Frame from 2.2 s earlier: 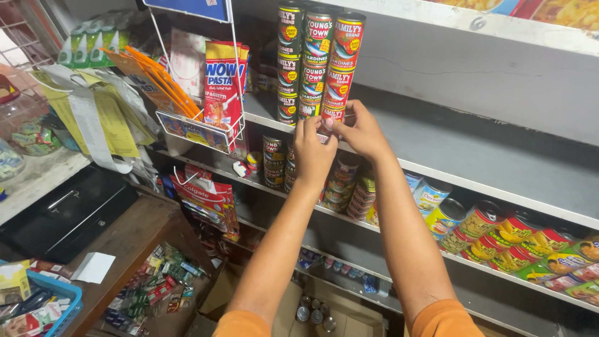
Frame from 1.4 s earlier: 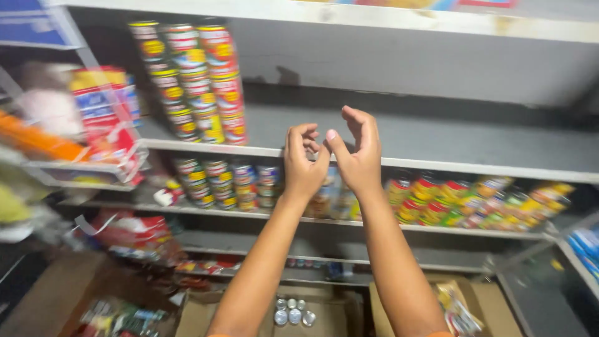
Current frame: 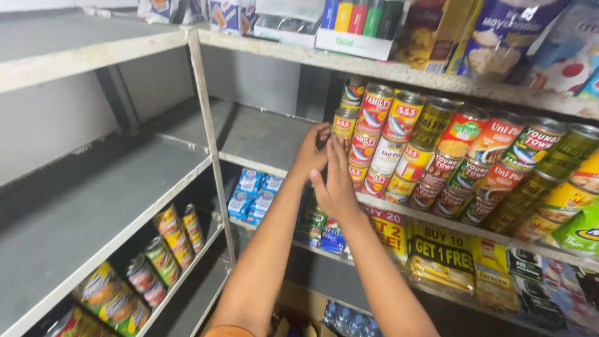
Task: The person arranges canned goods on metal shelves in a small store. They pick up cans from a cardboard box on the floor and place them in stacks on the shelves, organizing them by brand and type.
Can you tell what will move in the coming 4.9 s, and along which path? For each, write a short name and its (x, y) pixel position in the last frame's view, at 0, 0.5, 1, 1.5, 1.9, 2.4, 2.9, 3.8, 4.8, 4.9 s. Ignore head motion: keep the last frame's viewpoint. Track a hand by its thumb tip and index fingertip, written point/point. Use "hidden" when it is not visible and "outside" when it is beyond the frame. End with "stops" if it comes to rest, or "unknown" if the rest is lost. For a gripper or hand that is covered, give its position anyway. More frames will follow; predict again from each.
stack of two yellow 555 cans: (343, 131) (346, 127) (315, 124) (308, 121) (307, 122) stops
stack of two red Family's sardine cans: (369, 129) (369, 129) (369, 129) (369, 129) (369, 129) (369, 129) (369, 129) (343, 116) outside outside
left hand: (336, 141)/(327, 122) (343, 148)/(340, 132) (313, 137)/(308, 127) (305, 134)/(299, 125) (302, 142)/(287, 124) (301, 144)/(292, 128) (316, 130)/(306, 114) (346, 135)/(331, 112) outside outside
right hand: (314, 170)/(331, 141) (308, 173)/(328, 142) (302, 170)/(325, 140) (302, 146)/(306, 130) (304, 146)/(308, 136) (301, 147)/(307, 137) (305, 176)/(321, 153) (325, 175)/(347, 150) (5, 332)/(4, 268) outside

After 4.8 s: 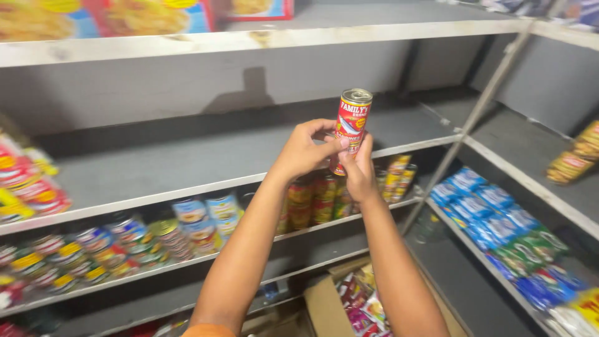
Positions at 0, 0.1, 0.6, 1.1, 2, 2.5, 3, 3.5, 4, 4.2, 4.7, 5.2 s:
stack of two red Family's sardine cans: (351, 129) (313, 128) (147, 141) (126, 147) (67, 143) (41, 145) (43, 149) (20, 163) hidden hidden hidden hidden
red and yellow 555 sardine can: outside outside outside outside outside outside outside outside outside outside outside (597, 204)
left hand: (347, 143)/(344, 128) (309, 141)/(308, 125) (153, 154)/(141, 137) (135, 168)/(117, 147) (53, 196)/outside (50, 200)/(5, 198) (51, 202)/(4, 200) (78, 201)/(24, 204) (336, 152)/(331, 128) (436, 166)/(437, 144) outside outside
right hand: (343, 150)/(351, 124) (308, 149)/(314, 126) (149, 168)/(150, 142) (142, 170)/(140, 144) (82, 167)/(87, 146) (59, 174)/(54, 154) (61, 182)/(61, 162) (80, 169)/(74, 142) (344, 141)/(371, 111) (450, 158)/(494, 134) (586, 224)/outside (590, 220)/outside

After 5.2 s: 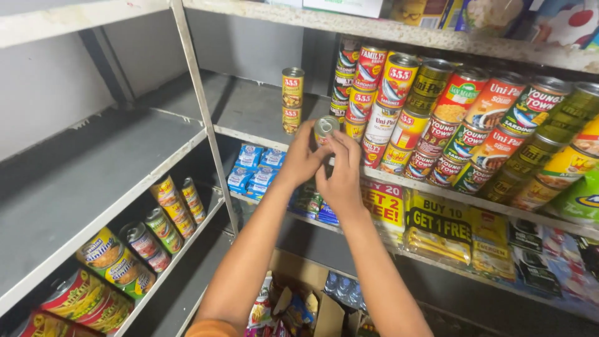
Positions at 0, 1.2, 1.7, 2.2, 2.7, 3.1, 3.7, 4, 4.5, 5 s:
red and yellow 555 sardine can: (326, 134) (332, 140) (331, 138) (320, 138) (308, 138) (313, 132) (317, 141) (321, 155) stops
red and yellow 555 sardine can: (360, 105) (362, 105) (362, 105) (360, 105) (325, 107) (299, 101) (309, 110) (320, 117) stops
red Family's sardine can: (369, 69) (370, 69) (371, 68) (368, 68) (320, 62) (276, 57) (297, 64) (319, 72) (260, 94) (272, 119)
left hand: (331, 147)/(321, 121) (374, 99)/(363, 81) (371, 104)/(364, 91) (373, 87)/(359, 74) (327, 87)/(318, 71) (290, 84)/(287, 67) (311, 87)/(307, 82) (329, 95)/(321, 90) (271, 111)/(252, 100) (282, 134)/(267, 128)
right hand: (322, 160)/(330, 136) (308, 144)/(322, 112) (307, 143)/(318, 117) (308, 142)/(319, 116) (303, 154)/(305, 124) (306, 150)/(313, 124) (304, 151)/(306, 124) (307, 132)/(311, 114) (310, 129)/(311, 121) (309, 129)/(309, 123)

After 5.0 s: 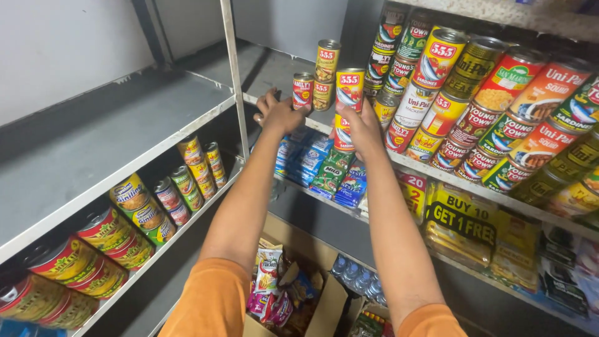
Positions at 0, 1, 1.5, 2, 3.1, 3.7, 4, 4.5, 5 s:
red and yellow 555 sardine can: (344, 133) (401, 178) (386, 183) (336, 193) outside outside outside outside outside
red and yellow 555 sardine can: (349, 91) (422, 133) (400, 140) (342, 151) outside hidden outside outside outside
red and yellow 555 sardine can: (439, 58) (439, 59) (414, 82) (348, 102) outside hidden hidden hidden hidden
left hand: (311, 110)/(297, 102) (446, 64)/(438, 46) (417, 79)/(404, 67) (359, 109)/(351, 90) outside unknown
right hand: (339, 105)/(340, 99) (404, 148)/(405, 139) (386, 153)/(387, 143) (331, 167)/(330, 153) outside outside outside outside outside

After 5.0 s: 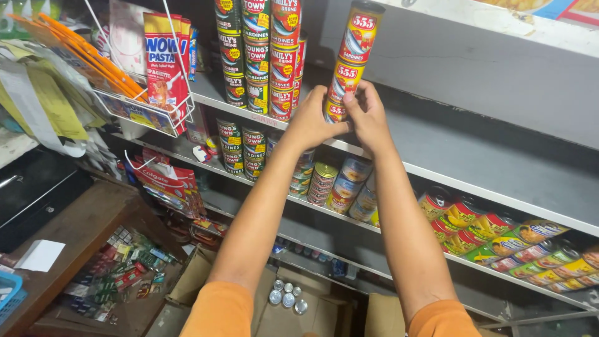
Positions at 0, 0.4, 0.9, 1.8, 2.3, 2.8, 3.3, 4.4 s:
red and yellow 555 sardine can: (337, 110) (336, 112) (334, 112) (335, 117) (334, 114) (313, 112) (309, 109) (302, 110)
red and yellow 555 sardine can: (346, 80) (346, 79) (345, 80) (344, 81) (343, 81) (321, 78) (315, 75) (308, 76)
red and yellow 555 sardine can: (360, 33) (361, 32) (362, 32) (360, 31) (360, 31) (332, 33) (323, 28) (315, 33)
left hand: (349, 127)/(330, 96) (346, 124)/(334, 97) (344, 123)/(332, 94) (345, 110)/(334, 94) (328, 129)/(319, 95) (284, 122)/(263, 106) (295, 110)/(279, 93) (303, 125)/(278, 108)
right hand: (346, 94)/(346, 83) (353, 92)/(344, 82) (346, 98)/(347, 83) (358, 51)/(365, 33) (348, 110)/(350, 93) (319, 124)/(323, 107) (314, 121)/(318, 103) (317, 151)/(335, 113)

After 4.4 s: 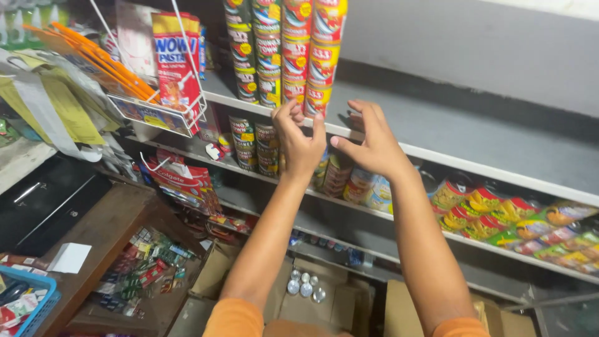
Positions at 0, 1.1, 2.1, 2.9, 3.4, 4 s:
left hand: (319, 116)/(293, 100) outside outside outside outside outside
right hand: (334, 142)/(351, 102) outside outside outside outside outside

